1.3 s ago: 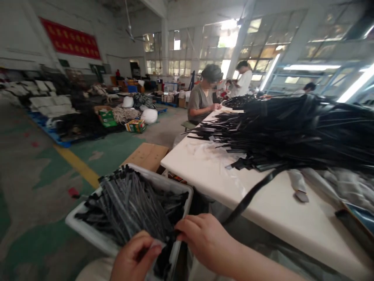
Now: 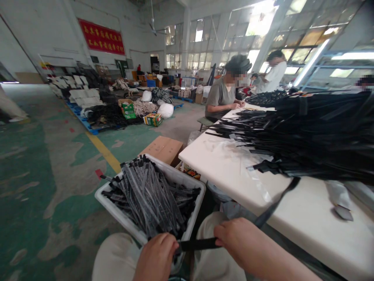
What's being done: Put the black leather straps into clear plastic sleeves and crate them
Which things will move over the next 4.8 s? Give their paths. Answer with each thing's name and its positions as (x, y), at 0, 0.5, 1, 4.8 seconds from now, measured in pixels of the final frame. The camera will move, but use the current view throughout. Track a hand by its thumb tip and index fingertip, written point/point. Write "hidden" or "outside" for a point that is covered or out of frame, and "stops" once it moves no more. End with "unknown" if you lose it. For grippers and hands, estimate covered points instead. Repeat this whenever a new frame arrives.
black leather strap: (234, 236) (207, 249) (187, 212) hidden
clear plastic sleeve: (171, 247) (152, 247) (155, 213) hidden
left hand: (179, 242)/(180, 252) (182, 242)/(183, 251) (181, 210)/(181, 219) unknown
right hand: (215, 244)/(217, 249) (216, 247)/(218, 256) (210, 214)/(212, 219) (263, 170)/(254, 169)

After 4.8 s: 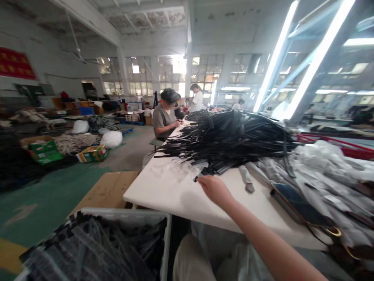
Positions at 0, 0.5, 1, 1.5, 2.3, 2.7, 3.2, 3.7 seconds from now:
black leather strap: hidden (226, 161) (215, 210) (215, 213) (203, 222) (198, 239) (168, 274) outside
right hand: (202, 184)/(197, 185) (218, 163)/(219, 165) outside outside outside outside (170, 280)/outside outside

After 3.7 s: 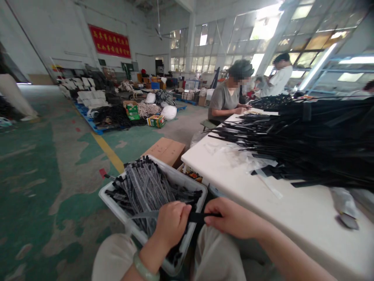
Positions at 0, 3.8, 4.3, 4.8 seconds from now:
black leather strap: hidden hidden (311, 174) (298, 173)
clear plastic sleeve: (268, 184) hidden hidden (172, 209)
right hand: (208, 223)/(214, 229) (254, 168)/(252, 159) (293, 172)/(295, 169) (274, 177)/(271, 178)

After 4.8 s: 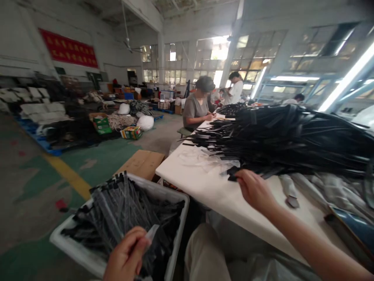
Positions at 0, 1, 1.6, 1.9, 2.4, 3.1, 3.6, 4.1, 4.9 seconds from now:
black leather strap: (254, 172) (253, 213) (245, 204) (238, 205) (219, 203) (223, 213) (208, 236) (191, 253) (170, 226)
clear plastic sleeve: (150, 235) (146, 258) (157, 252) (162, 253) (164, 264) outside (135, 274) (130, 268) (153, 241)
left hand: (149, 237)/(148, 245) (155, 243)/(155, 232) (162, 250)/(160, 255) (164, 254)/(163, 258) (162, 261)/(165, 268) (166, 244)/(170, 257) (185, 262)/(183, 244) (184, 269)/(179, 232) (167, 232)/(174, 208)
right hand: (239, 178)/(237, 179) (189, 236)/(189, 242) (182, 236)/(183, 238) (176, 240)/(180, 241) (183, 260)/(189, 248) (192, 235)/(198, 243) (188, 252)/(189, 260) (191, 257)/(194, 265) (175, 235)/(182, 247)

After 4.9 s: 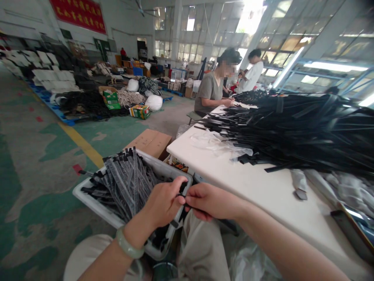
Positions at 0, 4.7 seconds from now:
right hand: (186, 203)/(192, 213) (174, 268)/(170, 253)

